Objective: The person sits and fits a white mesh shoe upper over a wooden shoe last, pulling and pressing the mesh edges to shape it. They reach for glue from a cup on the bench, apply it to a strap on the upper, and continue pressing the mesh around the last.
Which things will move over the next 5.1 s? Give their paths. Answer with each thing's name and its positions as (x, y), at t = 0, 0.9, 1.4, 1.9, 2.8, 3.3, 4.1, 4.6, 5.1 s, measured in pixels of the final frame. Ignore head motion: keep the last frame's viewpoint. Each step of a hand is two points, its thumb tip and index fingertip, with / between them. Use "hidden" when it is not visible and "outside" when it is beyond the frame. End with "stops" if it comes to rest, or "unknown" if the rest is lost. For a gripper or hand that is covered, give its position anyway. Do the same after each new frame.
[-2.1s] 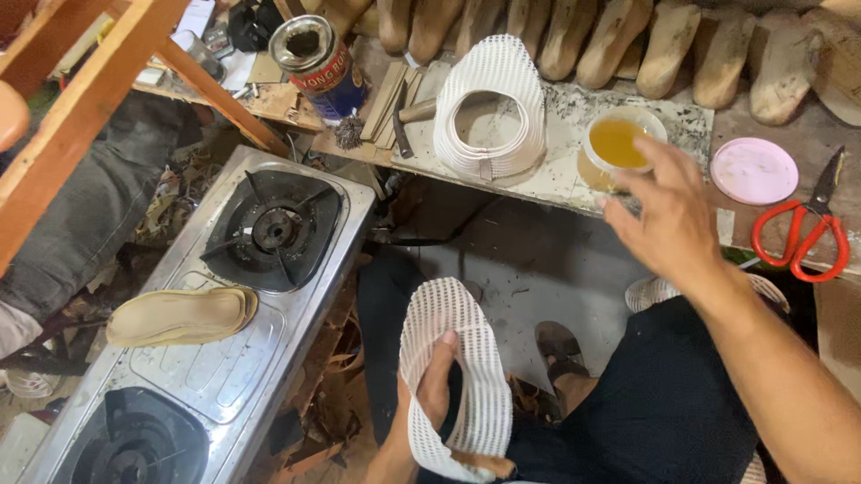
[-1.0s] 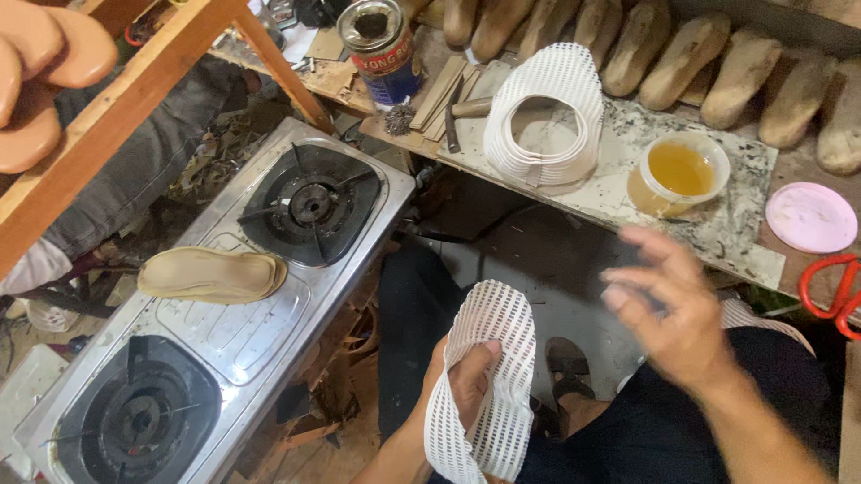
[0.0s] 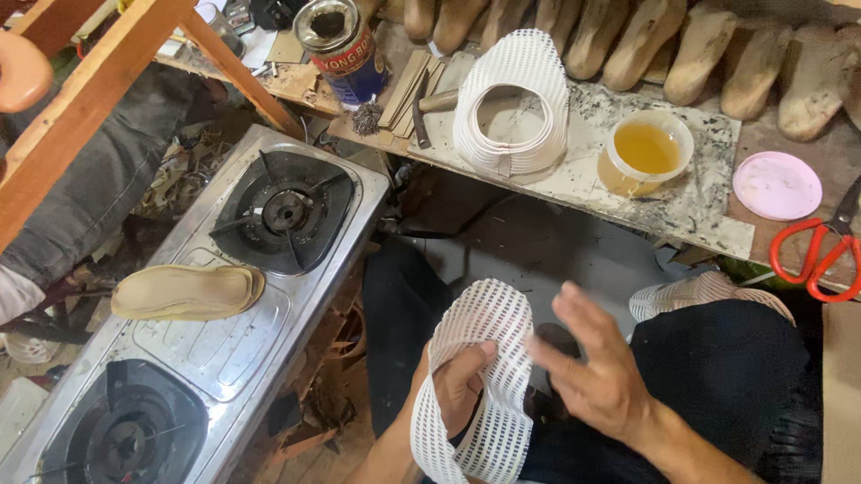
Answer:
white mesh shoe upper with tan strap: (478, 380) (485, 371) (480, 374) (475, 376) (440, 366) (463, 365) (448, 365) (436, 362) (454, 364)
left hand: (488, 347)/(501, 323) (496, 333)/(503, 308) (499, 345)/(514, 325) (496, 349)/(511, 331) (457, 338)/(480, 337) (490, 337)/(508, 337) (471, 325)/(490, 328) (461, 341)/(476, 347) (483, 332)/(488, 354)
right hand: (553, 360)/(528, 342) (648, 166)/(658, 164) (539, 369)/(525, 330) (555, 368)/(529, 347) (619, 193)/(644, 151) (560, 351)/(550, 316) (566, 356)/(540, 353) (619, 190)/(644, 148) (564, 340)/(558, 305)

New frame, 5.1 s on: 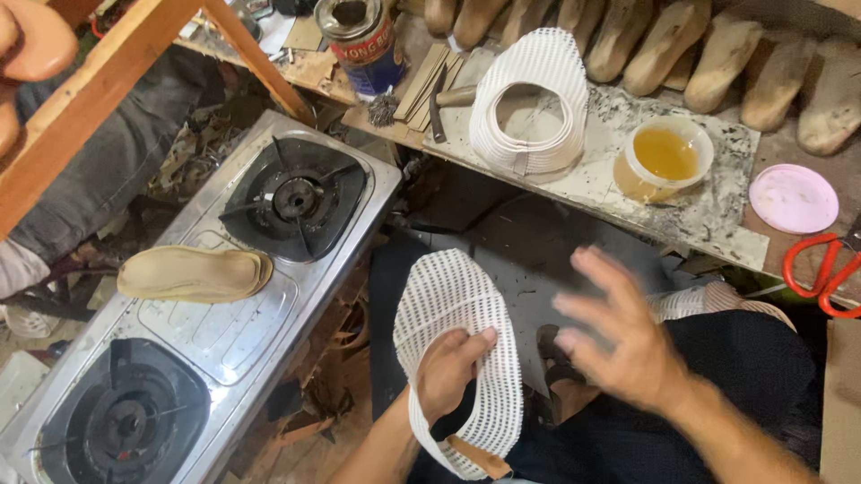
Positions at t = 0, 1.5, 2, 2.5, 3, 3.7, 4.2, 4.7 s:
white mesh shoe upper with tan strap: (457, 360) (465, 324) (444, 354) (405, 366) (467, 369) (433, 349) (410, 341) (683, 337)
left hand: (487, 331)/(492, 353) (502, 343)/(520, 345) (474, 331)/(480, 344) (448, 331)/(451, 345) (501, 331)/(508, 342) (490, 322)/(500, 333) (479, 332)/(493, 327) (521, 425)/(531, 363)
right hand: (570, 342)/(566, 307) (542, 379)/(524, 347) (596, 314)/(589, 287) (646, 197)/(667, 177) (535, 380)/(520, 336) (558, 405)/(548, 374) (509, 394)/(552, 337) (739, 468)/(844, 457)

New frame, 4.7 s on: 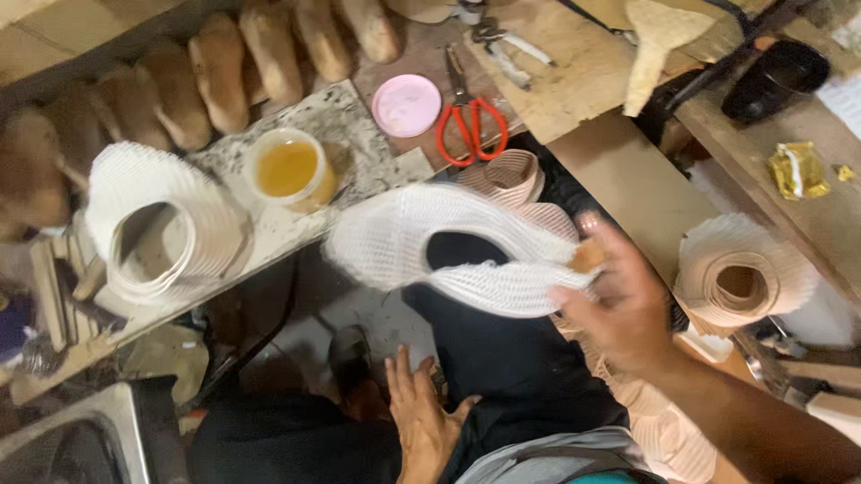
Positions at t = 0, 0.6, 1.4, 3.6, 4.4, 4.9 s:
white mesh shoe upper with tan strap: (457, 250) (566, 247) (544, 230) stops
white mesh shoe upper with tan strap: (159, 222) (159, 222) (159, 222) (159, 222) (176, 227) (206, 322)
left hand: (468, 401)/(426, 356) (449, 416)/(405, 351) (458, 408)/(420, 343) (472, 381)/(476, 336) (251, 294)/(223, 283) (245, 368)/(237, 365)
right hand: (559, 295)/(587, 223) (594, 228)/(616, 213) (542, 273)/(561, 246) (559, 282)/(556, 254) (564, 251)/(562, 227) (558, 217)/(554, 187)

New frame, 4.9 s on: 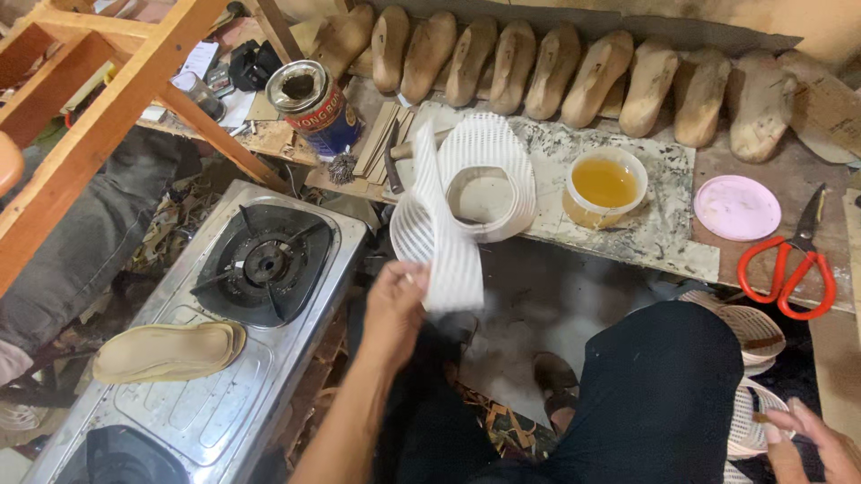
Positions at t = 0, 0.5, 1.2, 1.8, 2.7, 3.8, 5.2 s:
white mesh shoe upper with tan strap: (435, 229) (498, 415) (481, 416) (419, 396) (417, 403) (442, 412) (453, 356)
left hand: (422, 278)/(417, 271) (502, 386)/(497, 375) (509, 405)/(516, 402) (490, 388)/(500, 374) (467, 386)/(482, 395) (497, 370)/(513, 371) (483, 347)/(494, 364)
right hand: (762, 418)/(787, 390) (546, 405)/(567, 349) (557, 404)/(577, 352) (557, 388)/(561, 339) (592, 224)/(614, 188) (535, 424)/(516, 380) (585, 220)/(606, 186)

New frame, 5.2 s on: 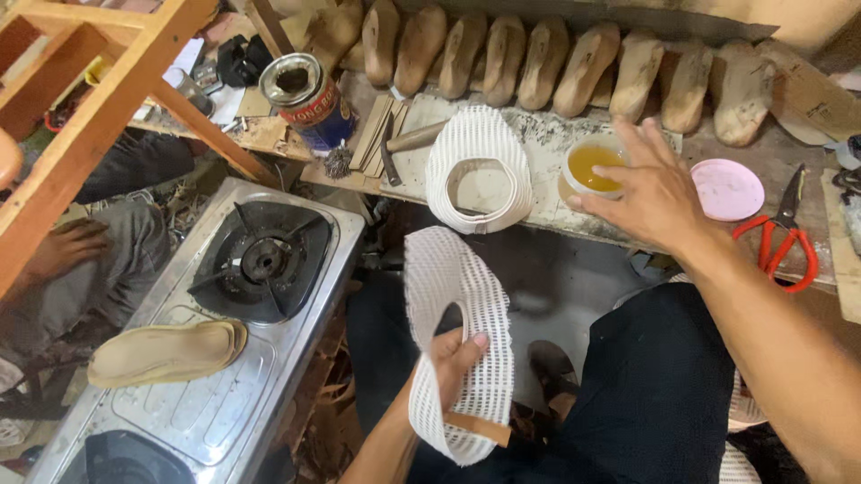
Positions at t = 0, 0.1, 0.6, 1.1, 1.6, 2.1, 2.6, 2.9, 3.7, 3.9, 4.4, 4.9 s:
white mesh shoe upper with tan strap: (457, 343) (445, 345) (465, 362) (482, 377) (473, 378) (459, 391) (453, 380) (473, 389) (455, 374) (446, 373) (450, 376) (454, 369)
left hand: (487, 333)/(496, 351) (482, 338)/(494, 342) (503, 330)/(515, 332) (514, 344)/(523, 347) (500, 344)/(501, 341) (487, 355)/(495, 370) (487, 338)/(502, 364) (509, 355)/(528, 371) (478, 330)/(495, 344) (462, 329)/(474, 333) (472, 338)/(488, 359) (479, 330)/(494, 343)
right hand: (580, 207)/(598, 173) (593, 199)/(608, 174) (554, 379)/(541, 338) (566, 389)/(541, 367) (592, 267)/(591, 237) (597, 196)/(614, 163) (553, 376)/(536, 337) (541, 384)/(518, 343) (558, 369)/(532, 361) (599, 287)/(585, 264) (603, 205)/(617, 190) (528, 407)/(499, 375)

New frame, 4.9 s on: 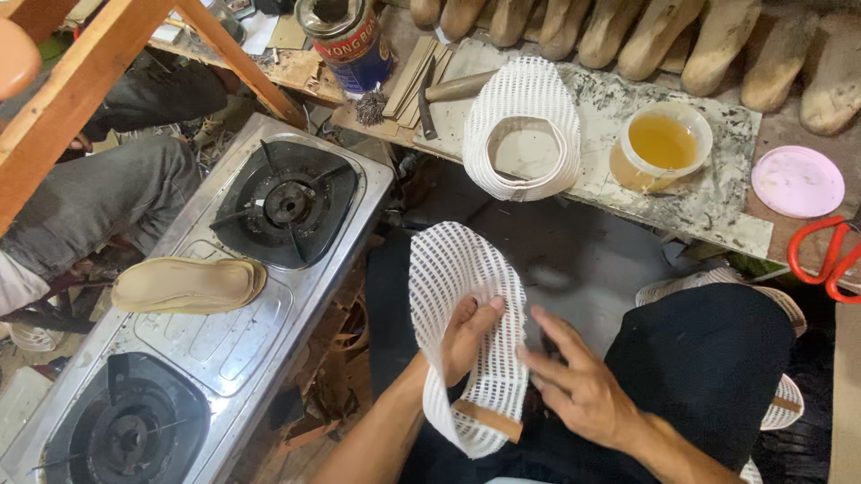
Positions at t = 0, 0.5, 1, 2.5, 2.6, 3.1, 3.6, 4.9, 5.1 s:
white mesh shoe upper with tan strap: (468, 336) (446, 324) (479, 277) (492, 327) (481, 323) (472, 337) (476, 323) (434, 373) (434, 375)
left hand: (498, 301)/(512, 316) (474, 277)/(485, 288) (507, 329)/(518, 320) (501, 334)/(508, 317) (495, 334)/(504, 318) (487, 324)/(497, 316) (482, 349)/(489, 320) (506, 335)/(517, 323) (505, 334)/(514, 324)
right hand: (538, 383)/(513, 348) (547, 400)/(543, 345) (531, 380)/(562, 300) (553, 374)/(535, 342) (559, 378)/(535, 354) (555, 371)/(532, 364) (643, 188)/(656, 161) (570, 360)/(541, 344) (564, 352)/(536, 341)

